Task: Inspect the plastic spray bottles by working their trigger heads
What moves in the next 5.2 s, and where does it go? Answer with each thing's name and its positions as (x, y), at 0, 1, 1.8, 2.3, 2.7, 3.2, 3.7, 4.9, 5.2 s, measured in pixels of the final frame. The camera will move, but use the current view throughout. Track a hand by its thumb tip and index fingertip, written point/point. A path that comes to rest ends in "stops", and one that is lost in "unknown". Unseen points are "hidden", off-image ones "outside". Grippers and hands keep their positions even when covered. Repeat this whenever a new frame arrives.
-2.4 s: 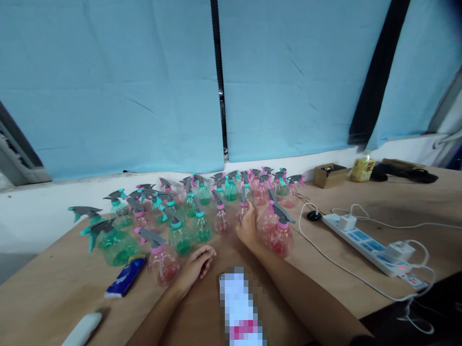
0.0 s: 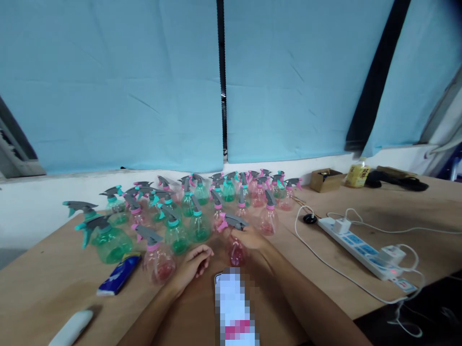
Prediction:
pink spray bottle: (237, 246) (231, 242) (231, 242) (229, 241) (248, 237) (285, 240) (295, 237) stops
pink spray bottle: (268, 218) (268, 218) (268, 218) (268, 218) (268, 218) (268, 218) (268, 218) (246, 230) (225, 237)
right hand: (230, 231)/(227, 231) (223, 229)/(221, 230) (222, 228)/(220, 229) (221, 227)/(219, 229) (247, 222)/(244, 212) (285, 217)/(281, 210) (294, 212)/(295, 206) (247, 204)/(245, 206) (225, 216)/(221, 214)

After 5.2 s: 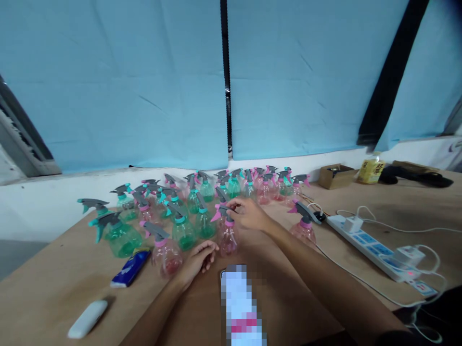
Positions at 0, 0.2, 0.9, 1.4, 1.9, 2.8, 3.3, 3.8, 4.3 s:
pink spray bottle: (228, 235) (226, 238) (229, 238) (230, 240) (232, 240) (233, 240) (245, 237) (268, 224) (270, 213)
right hand: (230, 213)/(226, 211) (221, 223)/(218, 217) (220, 226)/(211, 226) (224, 226)/(217, 226) (227, 227)/(220, 228) (226, 226)/(221, 228) (240, 221)/(237, 215) (264, 221)/(272, 200) (264, 222)/(276, 201)

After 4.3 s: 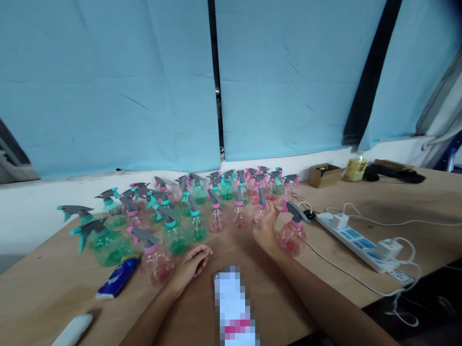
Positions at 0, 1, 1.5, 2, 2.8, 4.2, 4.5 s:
pink spray bottle: (157, 260) (157, 260) (156, 263) (197, 244) (223, 243) stops
left hand: (209, 249)/(211, 255) (206, 253)/(203, 259) (203, 253)/(201, 264) unknown
right hand: (257, 223)/(268, 202) (169, 249)/(177, 237) (145, 244)/(156, 242) (202, 207)/(209, 210) (214, 230)/(207, 229) (216, 232)/(212, 233) (216, 232)/(210, 232)

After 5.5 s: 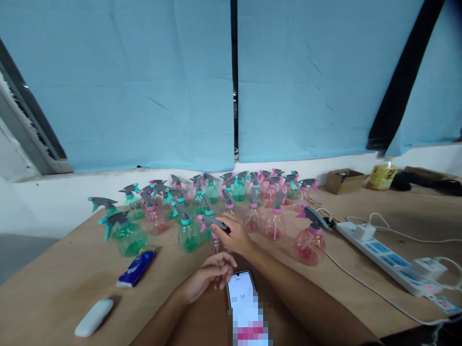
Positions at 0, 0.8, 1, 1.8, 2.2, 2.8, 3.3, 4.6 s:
pink spray bottle: (221, 244) (173, 257) (169, 265) stops
green spray bottle: (189, 233) (189, 233) (188, 227) (193, 237) (224, 239) (234, 237) (236, 240) (234, 241)
left hand: (227, 270)/(235, 269) (217, 253)/(217, 266) (217, 252)/(216, 265) (224, 263)/(218, 266) (225, 270)/(218, 270) (225, 264)/(217, 267) (212, 246)/(204, 254) (215, 245)/(208, 254)
right hand: (214, 227)/(211, 224) (172, 238)/(182, 239) (181, 222)/(181, 225) (191, 216)/(188, 225) (218, 214)/(220, 224) (227, 218)/(228, 209) (229, 227)/(222, 227) (227, 228)/(220, 228)

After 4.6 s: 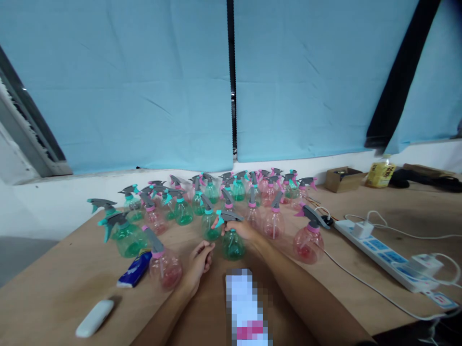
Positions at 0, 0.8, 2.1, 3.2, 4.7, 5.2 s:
green spray bottle: (233, 240) (232, 241) (204, 242) (185, 239) stops
green spray bottle: (210, 223) (210, 223) (210, 223) (213, 232) (228, 241) (230, 242)
left hand: (214, 245)/(207, 254) (219, 248)/(212, 258) (222, 262)/(225, 268) (219, 251)/(219, 254) (221, 253)/(221, 258) (221, 252)/(221, 258)
right hand: (226, 227)/(219, 227) (225, 228)/(218, 228) (196, 240)/(200, 228) (210, 221)/(220, 225) (223, 227)/(216, 228) (225, 229)/(218, 231)

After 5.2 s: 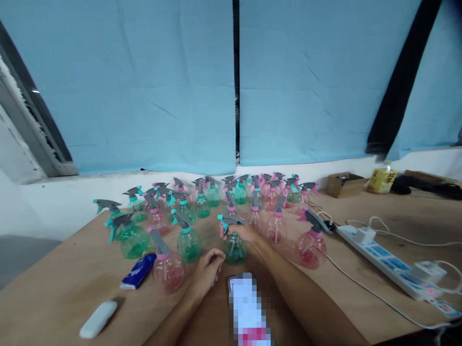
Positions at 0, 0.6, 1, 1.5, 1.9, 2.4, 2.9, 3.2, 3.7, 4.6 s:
green spray bottle: (235, 244) (236, 244) (233, 241) (225, 238) (218, 235) (209, 228) stops
pink spray bottle: (232, 210) (232, 210) (232, 210) (232, 210) (232, 210) (233, 217) (233, 219) (233, 224) (235, 237) (238, 240)
left hand: (224, 255)/(223, 261) (225, 256)/(224, 261) (226, 257)/(225, 263) (228, 256)/(227, 263) (226, 256)/(227, 255) (223, 254)/(216, 239) (223, 255)/(217, 240) (224, 253)/(222, 243) (227, 254)/(227, 261) (228, 255)/(228, 262)
right hand: (228, 231)/(222, 233) (229, 232)/(223, 232) (227, 227)/(220, 218) (221, 233)/(219, 217) (217, 235)/(217, 222) (233, 227)/(229, 221) (230, 222)/(227, 216) (229, 219)/(234, 211) (225, 227)/(218, 223) (230, 230)/(223, 231)

